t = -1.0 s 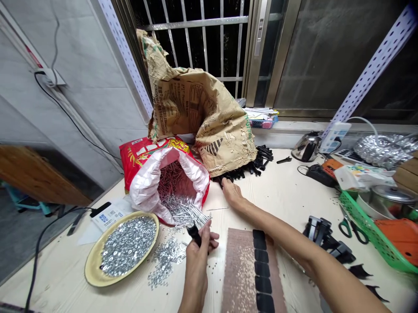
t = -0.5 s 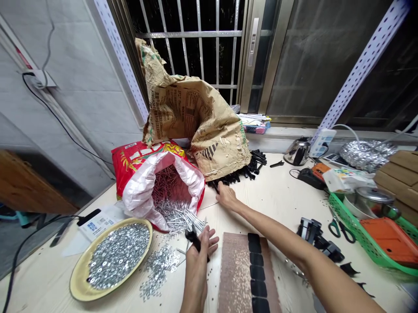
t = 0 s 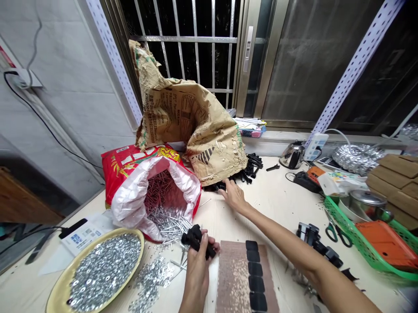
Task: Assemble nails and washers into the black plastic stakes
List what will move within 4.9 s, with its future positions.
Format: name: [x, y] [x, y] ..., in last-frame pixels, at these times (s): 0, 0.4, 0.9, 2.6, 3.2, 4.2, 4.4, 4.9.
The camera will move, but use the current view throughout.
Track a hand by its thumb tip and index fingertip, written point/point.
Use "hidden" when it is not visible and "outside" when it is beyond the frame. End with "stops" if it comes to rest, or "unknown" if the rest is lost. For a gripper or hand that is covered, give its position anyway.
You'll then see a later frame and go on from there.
bunch of black plastic stakes: [198, 241] [199, 241] [204, 241] [192, 258] [173, 283] [163, 275] [172, 272] [157, 282]
small handful of black plastic stakes: [221, 186] [222, 187] [233, 206] [225, 202] hidden hidden hidden hidden
left hand: [209, 232]/[206, 231] [212, 233]/[209, 230] [222, 240]/[216, 230] [209, 249]/[200, 244] [198, 284]/[194, 273] [183, 274]/[176, 265] [187, 275]/[180, 268] [184, 277]/[179, 266]
right hand: [220, 193]/[222, 185] [227, 194]/[225, 184] [248, 213]/[249, 213] [225, 198]/[230, 203] [200, 253]/[200, 264] [194, 253]/[194, 253] [192, 257]/[197, 256] [193, 249]/[190, 244]

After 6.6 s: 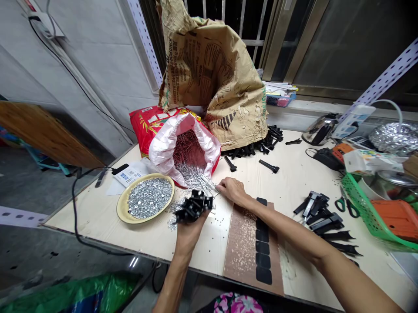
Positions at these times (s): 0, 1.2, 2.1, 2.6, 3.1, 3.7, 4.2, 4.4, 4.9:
bunch of black plastic stakes: [194, 207] [209, 206] [188, 203] [190, 202] [204, 198] [191, 199] [194, 197] [200, 198] [207, 187]
left hand: [209, 209]/[201, 201] [217, 210]/[213, 207] [206, 202]/[197, 195] [209, 204]/[206, 202] [222, 206]/[215, 200] [210, 202]/[201, 196] [207, 193]/[206, 193] [215, 196]/[213, 198] [213, 196]/[207, 190]
right hand: [219, 187]/[221, 190] [209, 198]/[212, 195] [219, 198]/[220, 201] [232, 188]/[226, 193] [213, 179]/[210, 152] [223, 178]/[222, 180] [228, 184]/[224, 185] [235, 169]/[232, 170] [222, 172]/[218, 173]

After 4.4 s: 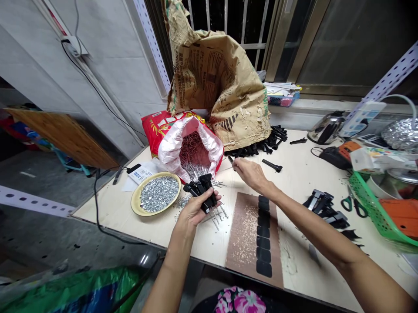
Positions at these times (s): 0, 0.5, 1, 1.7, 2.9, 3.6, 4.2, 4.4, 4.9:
bunch of black plastic stakes: [202, 192] [210, 183] [217, 175] [225, 170] [264, 178] [262, 183] stops
left hand: [216, 190]/[214, 192] [215, 191]/[210, 186] [222, 182]/[218, 174] [227, 176]/[221, 166] [254, 181]/[262, 170] [279, 220]/[303, 206] [214, 215]/[216, 216] [218, 203]/[221, 205] [194, 208]/[196, 205]
right hand: [235, 167]/[233, 167] [221, 167]/[218, 169] [214, 187]/[212, 169] [227, 168]/[221, 167] [291, 169]/[289, 168] unknown

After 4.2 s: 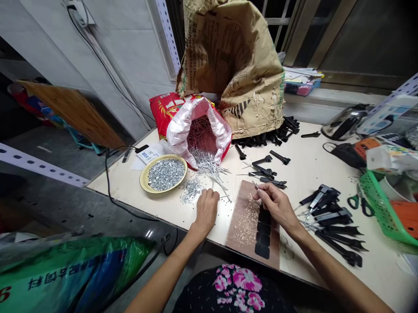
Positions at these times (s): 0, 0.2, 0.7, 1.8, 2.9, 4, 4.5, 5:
black plastic stake: hidden hidden hidden hidden hidden hidden [249, 195] [263, 197]
thin steel nail: [256, 187] [254, 191] [257, 195] [232, 184] [237, 191] [224, 193] [226, 197] [226, 200]
left hand: [217, 198]/[218, 199] [222, 188]/[224, 190] [199, 189]/[200, 187] [231, 184]/[229, 183] [235, 190]/[234, 187] [230, 188]/[226, 187] [230, 190]/[228, 189] [230, 192]/[228, 191]
right hand: [259, 191]/[257, 191] [257, 193]/[255, 193] [259, 198]/[255, 197] [241, 192]/[233, 186] [243, 195]/[241, 193] [239, 194]/[241, 180] [252, 196]/[252, 195] unknown

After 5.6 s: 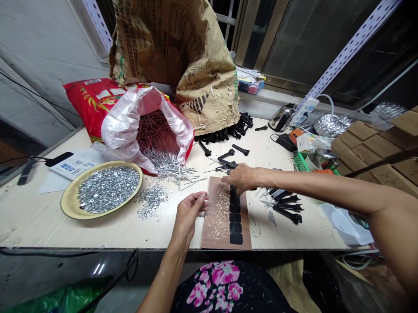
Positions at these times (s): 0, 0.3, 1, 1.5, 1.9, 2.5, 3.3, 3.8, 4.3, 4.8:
black plastic stake: [249, 189] [243, 189] [208, 174] [214, 178] [230, 194] hidden hidden hidden hidden hidden
thin steel nail: [204, 200] [204, 189] [204, 161] hidden hidden hidden hidden hidden hidden hidden
left hand: [208, 195]/[208, 194] [229, 208]/[233, 209] [218, 193]/[222, 192] [219, 194]/[224, 191] [227, 201]/[232, 199] [209, 189]/[207, 188] [214, 186]/[208, 183] [218, 188]/[213, 186] [218, 188]/[214, 187] [227, 192]/[222, 186]
right hand: [238, 192]/[229, 186] [228, 201]/[221, 194] [227, 128]/[206, 140] [215, 174]/[197, 163] [221, 192]/[214, 184] [228, 181]/[223, 180] [225, 185]/[223, 186] [225, 187]/[227, 189] [225, 189]/[226, 191] [244, 188]/[239, 185]

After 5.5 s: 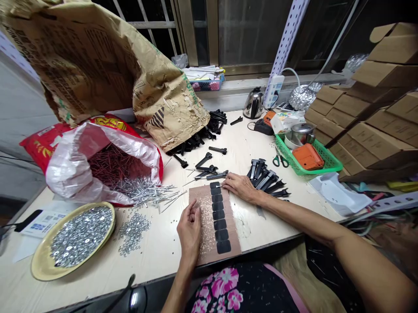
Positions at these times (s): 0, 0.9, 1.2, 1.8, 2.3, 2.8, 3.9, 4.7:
thin steel nail: hidden hidden hidden hidden hidden hidden [175, 198] [171, 208]
small metal washer: hidden hidden hidden hidden hidden hidden [127, 226] [165, 211]
left hand: [201, 209]/[195, 201] [202, 208]/[196, 200] [201, 208]/[196, 200] [198, 209]/[194, 201] [199, 208]/[195, 201] [200, 208]/[196, 201] [149, 224]/[153, 222] [164, 212]/[167, 211]
right hand: [224, 185]/[225, 185] [228, 206]/[228, 211] [225, 214]/[229, 215] [250, 179]/[251, 181] [235, 183]/[235, 185] [251, 167]/[252, 168] [187, 198]/[182, 195] [182, 209]/[177, 208]

